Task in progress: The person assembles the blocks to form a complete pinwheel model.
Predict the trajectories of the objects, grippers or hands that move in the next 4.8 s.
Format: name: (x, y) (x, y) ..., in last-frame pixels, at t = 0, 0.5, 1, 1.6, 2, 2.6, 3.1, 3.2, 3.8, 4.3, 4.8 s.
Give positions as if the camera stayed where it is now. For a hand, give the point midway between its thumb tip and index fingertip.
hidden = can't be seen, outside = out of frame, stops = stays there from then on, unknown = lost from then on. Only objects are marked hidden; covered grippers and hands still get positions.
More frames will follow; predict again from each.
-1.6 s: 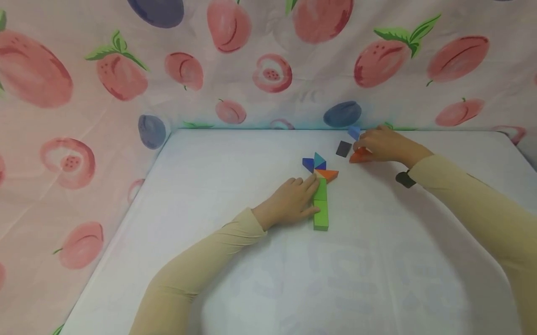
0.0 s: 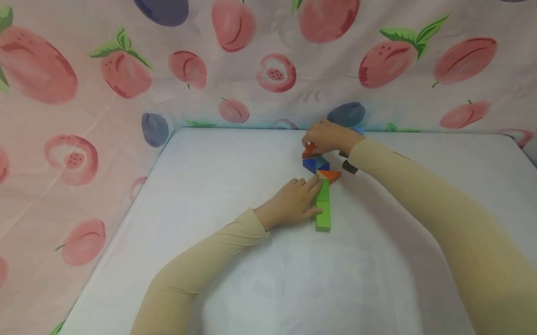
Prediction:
orange triangle block: (310, 151) (296, 154) (295, 157) (291, 161) stops
right hand: (311, 153) (298, 155) (299, 151) (296, 157) (295, 157) (307, 167) (309, 166) (309, 166) (310, 167) (311, 165) (289, 159)

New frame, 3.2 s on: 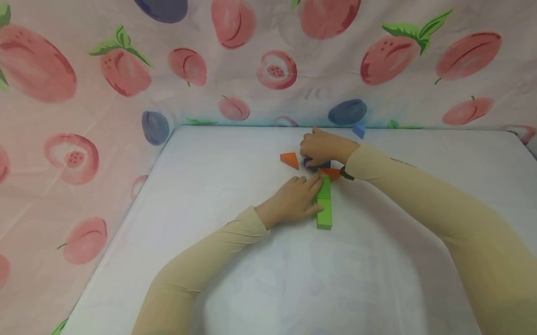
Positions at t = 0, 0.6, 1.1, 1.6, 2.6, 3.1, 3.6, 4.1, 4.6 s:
orange triangle block: (290, 160) (290, 160) (290, 160) (290, 161) (298, 165) (304, 164) stops
right hand: (310, 164) (311, 164) (312, 162) (290, 156) (298, 165) (302, 165) (301, 162) (311, 158) (312, 160)

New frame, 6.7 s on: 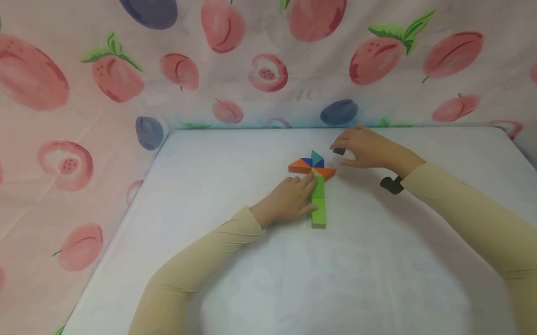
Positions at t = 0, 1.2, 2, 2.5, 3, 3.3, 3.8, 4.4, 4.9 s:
light blue triangle block: (351, 130) (351, 130) (351, 130) (351, 130) (351, 130) (351, 130) (351, 130) (342, 131) (335, 132)
left hand: (319, 192) (300, 159) (318, 153) (316, 154) (316, 154) (321, 141) (358, 135) (354, 144) (335, 145)
right hand: (337, 158) (321, 211) stops

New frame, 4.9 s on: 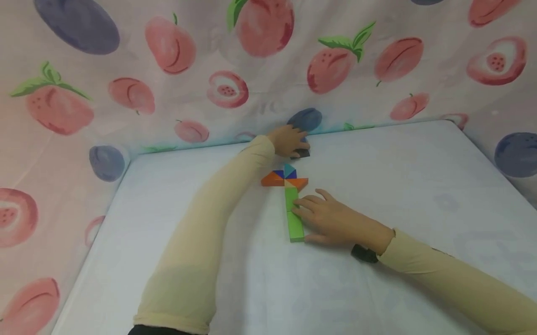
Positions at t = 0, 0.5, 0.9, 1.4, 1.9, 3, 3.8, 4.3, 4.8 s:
light blue triangle block: (303, 140) (282, 147) (269, 153) (252, 161) (233, 170) (239, 170) (248, 192) (263, 192) (274, 191)
dark brown triangle block: (303, 153) (282, 158) (270, 165) (253, 173) (233, 183) (225, 184) stops
left hand: (305, 153) (285, 160) (273, 165) (256, 174) (236, 183) (238, 168) (244, 190) (257, 191) (268, 195)

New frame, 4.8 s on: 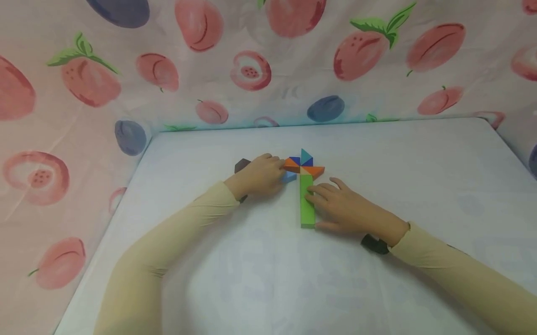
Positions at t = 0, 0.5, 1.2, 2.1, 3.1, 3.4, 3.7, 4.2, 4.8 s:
dark brown triangle block: (242, 166) (242, 166) (242, 166) (242, 166) (248, 167) (259, 174) (269, 179) (270, 184) (271, 184)
left hand: (283, 180) (286, 176) (290, 173) (290, 172) (245, 167) (257, 175) (266, 180) (266, 185) (267, 181)

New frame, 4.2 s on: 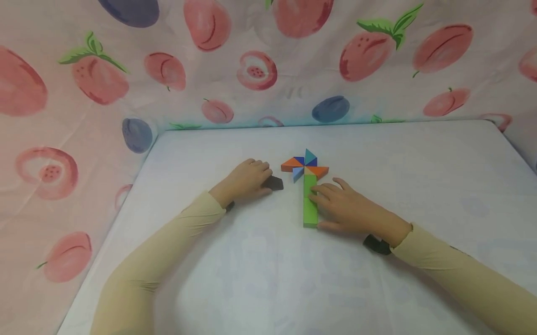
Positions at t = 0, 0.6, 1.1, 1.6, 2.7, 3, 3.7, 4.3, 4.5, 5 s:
dark brown triangle block: (274, 183) (275, 183) (268, 178) (280, 187) (297, 185) stops
left hand: (270, 184) (271, 180) (265, 173) (276, 185) (296, 183) (295, 176) (287, 165) (285, 170) (288, 170) (289, 168)
right hand: (314, 212) (314, 212) (314, 212) (313, 212) (313, 212) (314, 211) (313, 212) (324, 187) (327, 172) (325, 174)

